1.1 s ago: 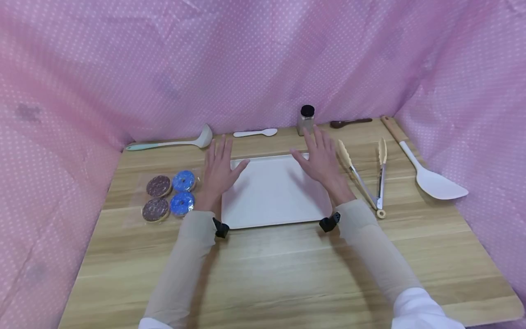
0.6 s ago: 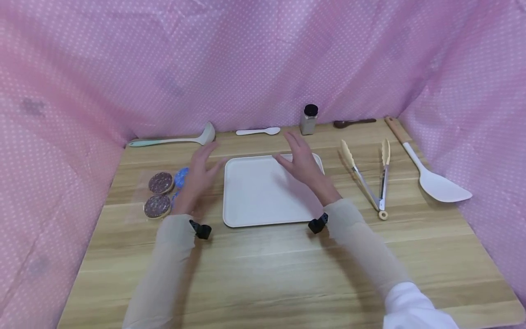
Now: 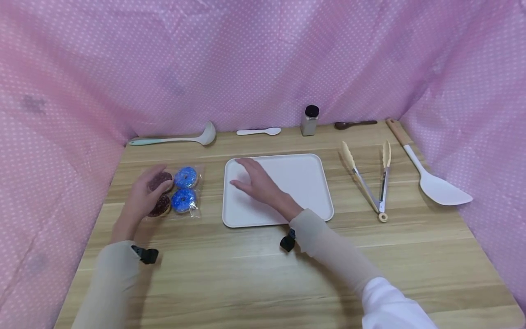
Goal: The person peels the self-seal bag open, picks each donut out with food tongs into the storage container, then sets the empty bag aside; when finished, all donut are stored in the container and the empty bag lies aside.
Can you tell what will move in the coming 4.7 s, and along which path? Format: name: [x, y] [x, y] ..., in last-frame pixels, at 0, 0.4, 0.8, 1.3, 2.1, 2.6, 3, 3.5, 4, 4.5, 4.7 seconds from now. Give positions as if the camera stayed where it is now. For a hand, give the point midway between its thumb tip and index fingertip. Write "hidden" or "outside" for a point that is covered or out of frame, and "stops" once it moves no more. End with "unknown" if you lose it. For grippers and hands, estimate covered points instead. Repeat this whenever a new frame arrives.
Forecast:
left hand: [164, 174] [154, 189] stops
right hand: [230, 171] [200, 200] [187, 210] [188, 215] [197, 211] [186, 211] [191, 209] [187, 210] [198, 206] [188, 200] [190, 199]

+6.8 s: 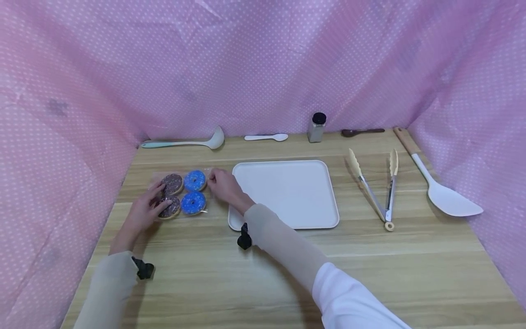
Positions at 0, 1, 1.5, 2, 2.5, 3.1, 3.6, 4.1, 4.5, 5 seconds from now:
right hand: [205, 181] [216, 182] [209, 176] [216, 175] [218, 173] [220, 175] [214, 192] [213, 197] stops

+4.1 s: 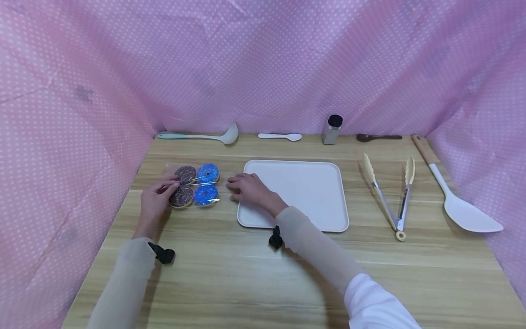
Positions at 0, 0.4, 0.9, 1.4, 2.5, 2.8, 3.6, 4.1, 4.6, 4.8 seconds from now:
right hand: [224, 192] [224, 194] [224, 194] [224, 194] [224, 193] [227, 187] [282, 168] [341, 168] [389, 177] [396, 185]

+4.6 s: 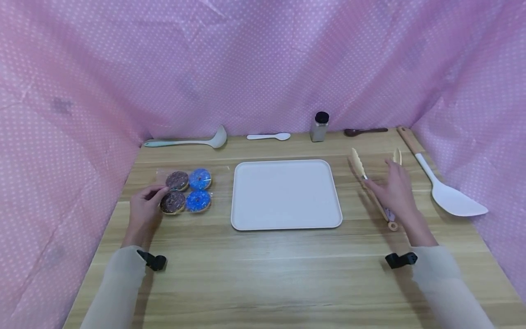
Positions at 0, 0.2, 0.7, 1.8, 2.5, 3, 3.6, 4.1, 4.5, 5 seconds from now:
metal tongs with cream tips: [384, 190] [384, 190] [384, 189] [333, 171] [282, 175] [264, 181] [247, 184] [242, 184] stops
right hand: [377, 169] [384, 177] [384, 185] [330, 170] [279, 175] [262, 182] [246, 186] [239, 185] stops

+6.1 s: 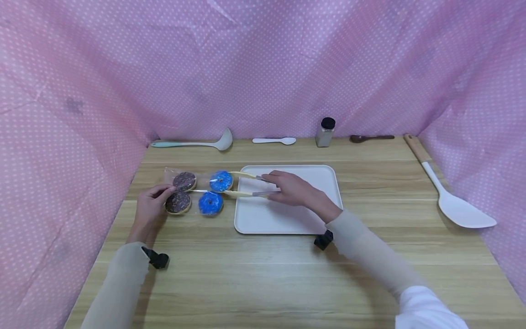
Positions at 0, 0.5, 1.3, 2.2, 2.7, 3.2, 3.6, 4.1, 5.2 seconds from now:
metal tongs with cream tips: [263, 186] [295, 185] [310, 185] [261, 198] [253, 196] [249, 196] [260, 194] [287, 185] [339, 187]
light blue sprinkled donut: [221, 181] [253, 174] [271, 175] stops
dark blue sprinkled donut: [210, 204] [210, 204] [210, 204] [210, 204] [210, 204] [209, 201] [219, 195] [245, 179] [299, 174]
right hand: [262, 187] [295, 187] [311, 187] [260, 199] [253, 198] [249, 197] [261, 196] [290, 186] [341, 187]

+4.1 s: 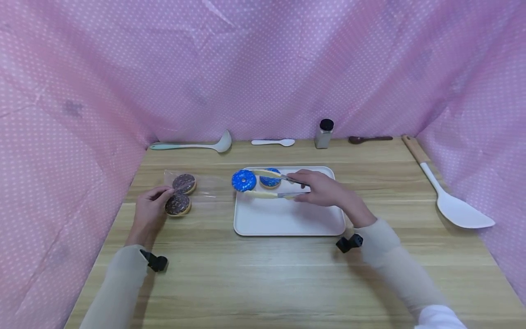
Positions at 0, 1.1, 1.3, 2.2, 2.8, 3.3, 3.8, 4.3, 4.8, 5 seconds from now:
metal tongs with cream tips: [286, 186] [337, 188] [337, 188] [285, 189] [252, 195] [236, 195] [228, 196] stops
dark blue sprinkled donut: [244, 181] [297, 175] stops
right hand: [289, 188] [339, 188] [340, 190] [284, 191] [252, 197] [235, 197] [227, 197] stops

